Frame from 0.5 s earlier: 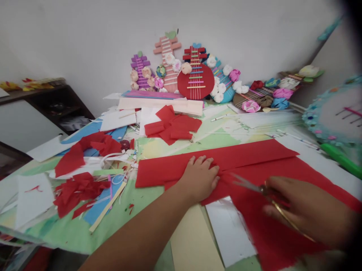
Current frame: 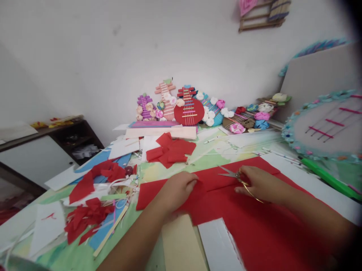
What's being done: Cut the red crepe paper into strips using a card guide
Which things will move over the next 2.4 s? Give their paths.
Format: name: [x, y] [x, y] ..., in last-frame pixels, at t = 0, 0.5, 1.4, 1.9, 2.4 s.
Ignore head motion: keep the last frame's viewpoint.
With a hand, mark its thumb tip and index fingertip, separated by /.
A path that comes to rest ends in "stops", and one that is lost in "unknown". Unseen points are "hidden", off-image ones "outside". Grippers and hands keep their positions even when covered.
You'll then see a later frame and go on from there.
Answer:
gold-handled scissors: [238, 175] [208, 172] hidden hidden [243, 211]
small cut piece of red crepe paper: hidden [197, 235] [153, 150] [180, 156] [176, 159]
left hand: [195, 181]/[200, 183] [190, 171]/[194, 166] [157, 154]/[158, 149] [179, 152]/[179, 148] [194, 269]/[198, 248]
right hand: [238, 188]/[242, 183] [196, 184]/[203, 182] unknown

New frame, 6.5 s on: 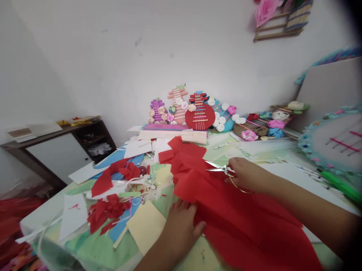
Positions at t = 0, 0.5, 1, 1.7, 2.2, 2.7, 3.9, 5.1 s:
gold-handled scissors: [226, 169] [216, 158] [228, 180] [238, 217] [240, 217] [217, 191] [212, 182] [208, 179]
large red crepe paper sheet: [240, 207] [241, 199] [241, 208] [247, 207] [247, 199] [235, 189] [230, 185] [230, 185]
left hand: [202, 222]/[200, 206] [200, 229]/[209, 218] [207, 240]/[215, 237] [194, 154]/[192, 145] [195, 169]/[194, 165] [187, 160]/[186, 156] [221, 259]/[214, 227] outside/[158, 243]
right hand: [225, 175]/[228, 169] [221, 162]/[219, 162] [228, 194]/[230, 183] [251, 246]/[230, 197] [252, 244]/[232, 203] [221, 209]/[217, 186] [211, 195]/[211, 178] [206, 190]/[209, 181]

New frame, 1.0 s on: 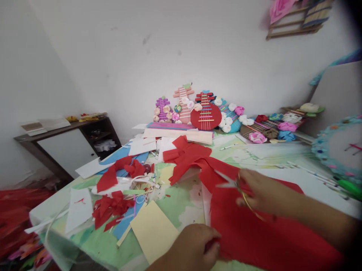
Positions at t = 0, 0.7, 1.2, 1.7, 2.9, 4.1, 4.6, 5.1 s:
gold-handled scissors: [237, 184] [246, 224] [249, 224] [224, 194] [218, 185] [214, 181] [237, 168] [253, 179]
large red crepe paper sheet: [252, 215] [255, 213] [255, 205] [241, 194] [240, 190] stops
pale yellow card: [154, 231] [154, 231] [154, 231] [154, 231] [154, 231] [154, 231] [156, 242] [172, 262]
left hand: [214, 246]/[222, 244] [201, 155]/[198, 146] [201, 170]/[200, 165] [192, 160]/[191, 156] [228, 267]/[221, 232] outside/[162, 244] outside/[163, 251] outside
right hand: [236, 199]/[239, 187] [261, 257]/[238, 201] [262, 255]/[240, 208] [228, 213]/[224, 190] [218, 198]/[217, 181] [212, 192]/[215, 183] [230, 174]/[232, 166] [248, 191]/[245, 178]

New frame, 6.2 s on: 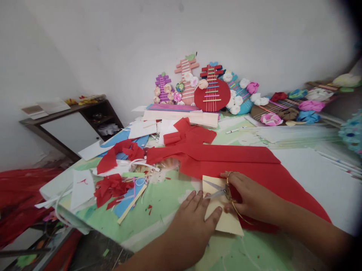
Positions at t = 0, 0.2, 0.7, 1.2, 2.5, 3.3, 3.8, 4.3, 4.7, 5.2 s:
gold-handled scissors: [226, 190] [226, 186] [228, 193] [226, 194] [286, 178] [287, 186] [282, 193] [288, 201] [303, 196] [323, 190]
left hand: [212, 226]/[220, 209] [214, 226]/[220, 207] [218, 231]/[222, 209] [226, 240]/[220, 211] [233, 214]/[227, 205] [230, 206]/[231, 199] [229, 206]/[231, 199] [230, 206]/[231, 198] [229, 206]/[232, 198] [227, 196]/[231, 192]
right hand: [227, 207]/[225, 190] [229, 200]/[226, 186] [229, 207]/[226, 191] [229, 208]/[227, 195] [287, 178]/[280, 194] [299, 209]/[310, 213] [291, 212]/[294, 212] [324, 228]/[305, 202] unknown

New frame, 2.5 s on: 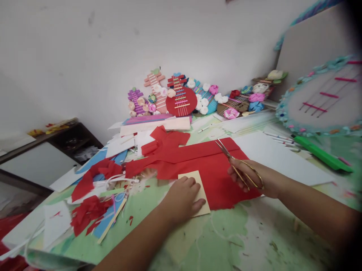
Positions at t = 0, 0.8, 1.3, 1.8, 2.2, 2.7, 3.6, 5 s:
gold-handled scissors: [231, 160] [236, 166] [234, 171] [232, 177] [240, 170] [251, 162] [185, 171] hidden
left hand: [203, 201]/[199, 194] [200, 195]/[201, 188] [199, 195]/[202, 188] [200, 195]/[202, 188] [199, 195]/[202, 188] [196, 187]/[200, 182] [187, 234]/[186, 229] [182, 185]/[181, 187]
right hand: [230, 159]/[231, 173] [244, 181]/[250, 182] [238, 185]/[242, 184] [246, 188]/[241, 173] unknown

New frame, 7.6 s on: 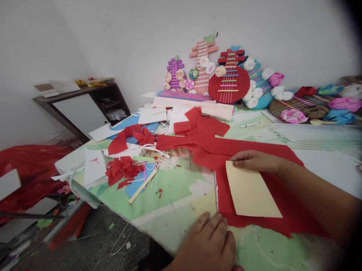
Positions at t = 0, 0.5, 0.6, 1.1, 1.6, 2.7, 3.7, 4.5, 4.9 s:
pale yellow card: [251, 190] [247, 188] [246, 188] [238, 191] [238, 192] [236, 192] stops
left hand: [247, 268]/[232, 236] outside/[233, 237] outside/[233, 238] [246, 267]/[234, 238] outside/[233, 238] [245, 270]/[234, 238] [251, 235]/[242, 210] [240, 207]/[238, 195] [226, 188]/[230, 184]
right hand: [233, 163]/[228, 164] [230, 162]/[226, 162] [230, 161]/[225, 162] [228, 161]/[221, 158] [226, 164]/[220, 163] [226, 166]/[219, 164] [224, 170]/[222, 168] [239, 185]/[231, 172] [246, 213]/[237, 176]

